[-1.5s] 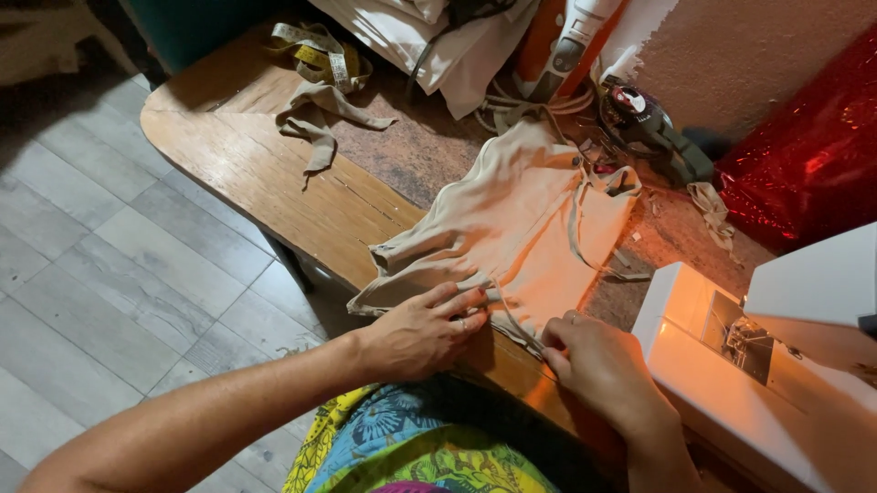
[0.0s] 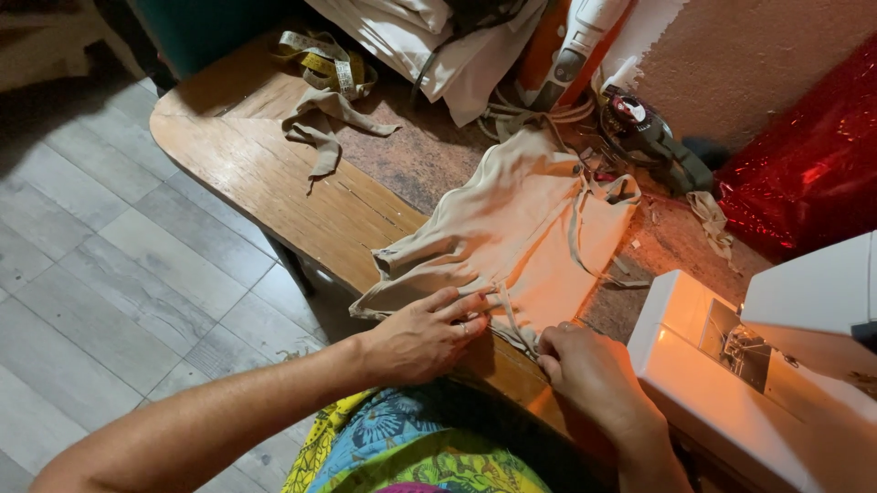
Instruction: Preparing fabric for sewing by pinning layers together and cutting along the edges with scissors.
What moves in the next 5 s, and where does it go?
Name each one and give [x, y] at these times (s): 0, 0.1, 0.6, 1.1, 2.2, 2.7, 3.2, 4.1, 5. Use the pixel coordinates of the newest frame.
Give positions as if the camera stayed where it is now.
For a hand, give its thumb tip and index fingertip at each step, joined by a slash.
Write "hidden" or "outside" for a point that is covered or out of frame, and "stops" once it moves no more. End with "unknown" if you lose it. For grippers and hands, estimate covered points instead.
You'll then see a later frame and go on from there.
left hand: [464, 361]/[475, 338] [462, 361]/[479, 330] [467, 359]/[473, 336] [484, 369]/[470, 358] [372, 331]/[370, 305] [379, 321]/[371, 303] [373, 306]/[375, 305] [361, 298]/[361, 305] [369, 254]/[360, 254]
right hand: [546, 360]/[550, 368] [546, 360]/[552, 370] [545, 363]/[549, 367] [515, 331]/[525, 334] [390, 314]/[387, 310] [386, 307]/[386, 305] [384, 307]/[387, 303] [503, 324]/[503, 332] [498, 337]/[498, 337]

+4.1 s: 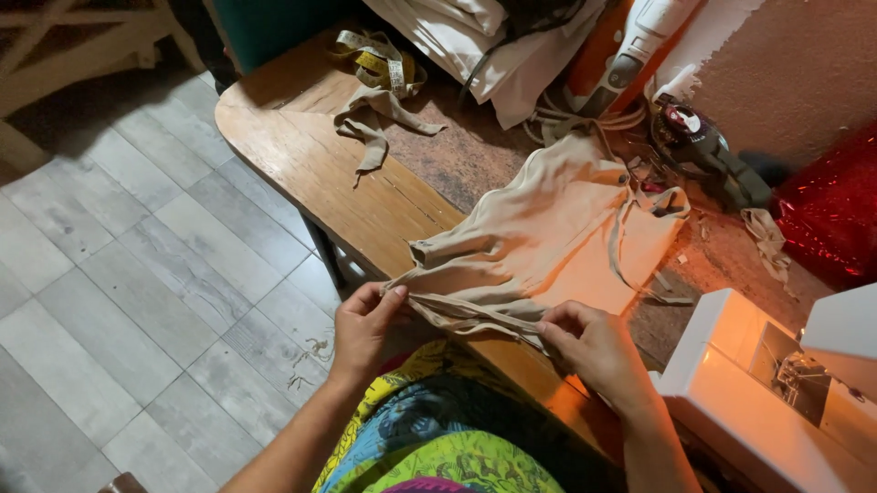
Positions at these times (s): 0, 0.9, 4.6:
left hand: [402, 290]/[401, 297] [412, 248]/[402, 248] [411, 247]/[410, 248]
right hand: [541, 328]/[541, 336] [535, 341]/[534, 341] [576, 482]/[564, 464]

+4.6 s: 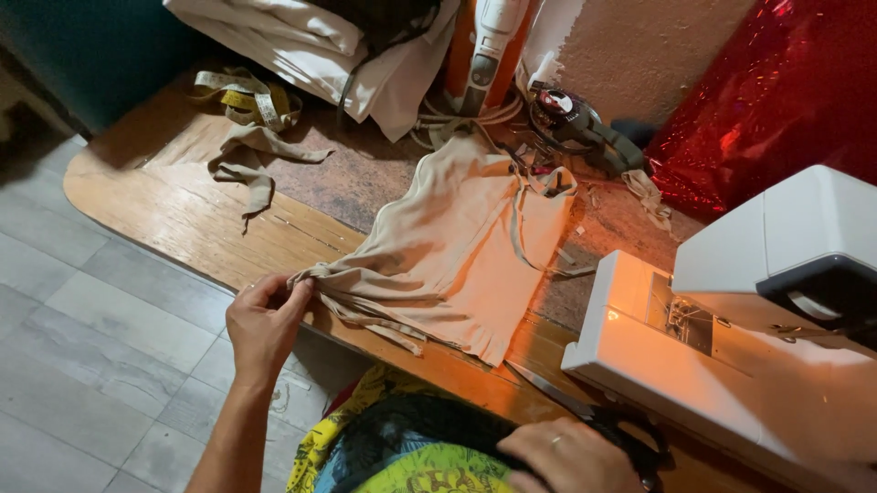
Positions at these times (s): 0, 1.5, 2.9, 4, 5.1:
beige fabric garment: [459, 253] [449, 246] [447, 255] [429, 255] [423, 258]
black-handled scissors: [598, 415] outside hidden hidden hidden
right hand: [507, 476]/[495, 461] outside [546, 228]/[562, 211] [541, 232]/[536, 227] [525, 274]/[559, 230]

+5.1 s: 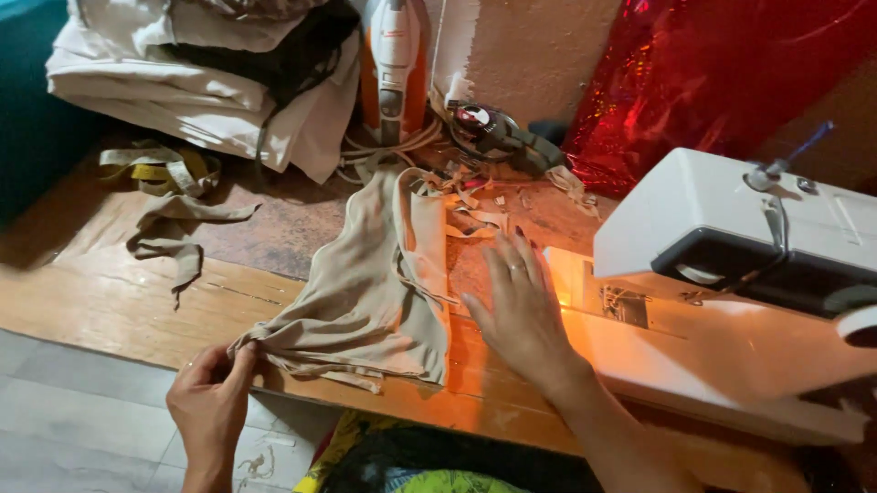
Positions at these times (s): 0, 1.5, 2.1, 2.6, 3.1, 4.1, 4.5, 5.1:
beige fabric garment: [370, 294] [391, 280] [391, 280] [391, 280] [366, 288] [353, 290] [376, 218] [429, 123]
thin beige fabric strip: [401, 260] [401, 260] [401, 260] [401, 260] [401, 260] [401, 260] [328, 167] [257, 262]
left hand: [248, 347]/[249, 346] [588, 328]/[585, 329] [638, 382]/[601, 343] [635, 408]/[607, 355] [452, 424]/[421, 417] [398, 372]/[389, 372] [259, 228]/[263, 229] [248, 194]/[250, 191]
right hand: [463, 293]/[486, 245] [649, 368]/[649, 364] [621, 364]/[618, 354] [679, 307]/[656, 306] [699, 397]/[678, 389] [408, 218]/[400, 218] [426, 98]/[414, 83] outside

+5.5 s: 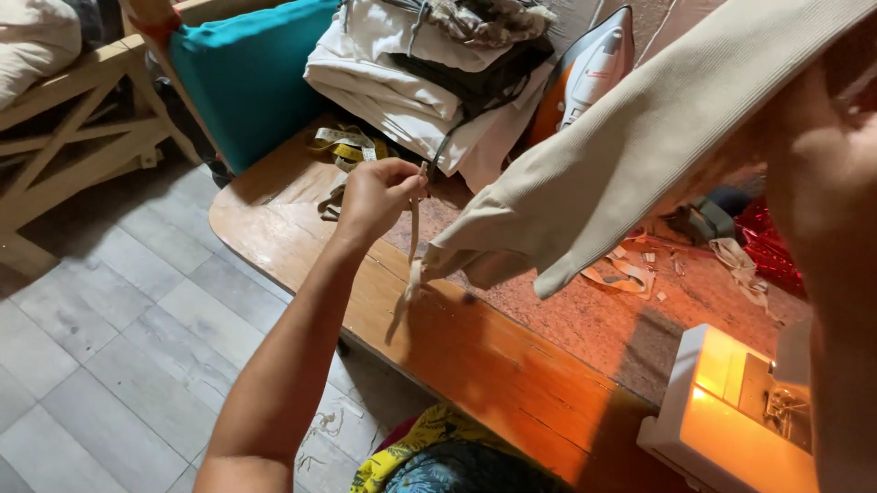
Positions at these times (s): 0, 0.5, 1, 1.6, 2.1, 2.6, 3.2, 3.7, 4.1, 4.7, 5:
beige fabric garment: [637, 151] [656, 155] [623, 159] [621, 268] [513, 327] [512, 330] [507, 332] [517, 324] [507, 318] [507, 324] [505, 325]
left hand: [425, 178]/[427, 180] [427, 145]/[407, 101] [486, 166]/[495, 131] [578, 153]/[593, 151] [443, 242]/[476, 255] [449, 250]/[456, 239] [451, 260]/[458, 249] [480, 288]/[472, 276] [530, 417]/[512, 419] [513, 424]/[509, 423] [503, 435]/[497, 435]
right hand: [798, 24]/[791, 27] [790, 36]/[794, 56] [851, 96]/[860, 55] [725, 344]/[748, 323] outside [554, 470]/[554, 432] [541, 457]/[545, 407] [547, 461]/[565, 404] [567, 457]/[572, 413] [569, 472]/[557, 457] [534, 451]/[521, 417]

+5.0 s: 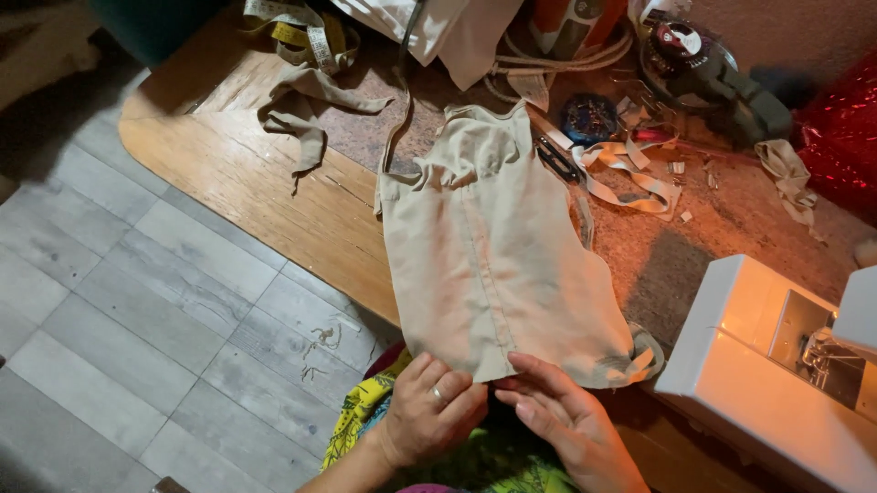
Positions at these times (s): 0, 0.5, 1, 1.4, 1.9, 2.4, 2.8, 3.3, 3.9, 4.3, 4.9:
beige fabric garment: [496, 257] [499, 254] [488, 257] [477, 261] stops
left hand: [488, 393]/[481, 391] [491, 391]/[520, 408] [466, 362]/[479, 373] [445, 383]/[466, 379] [473, 374]/[479, 379] [474, 373]/[479, 413] [486, 372]/[479, 425] [444, 372]/[446, 427] [431, 379]/[413, 399] [429, 381]/[415, 415] [407, 381]/[396, 388]
right hand: [524, 401]/[512, 360] [529, 386]/[510, 362] [524, 392]/[510, 366] [519, 406]/[506, 370] [511, 420]/[505, 382] [514, 423]/[508, 385] [514, 423]/[508, 386] [509, 424]/[500, 389] [491, 423]/[479, 379] [490, 427]/[477, 384] [463, 448]/[445, 422]

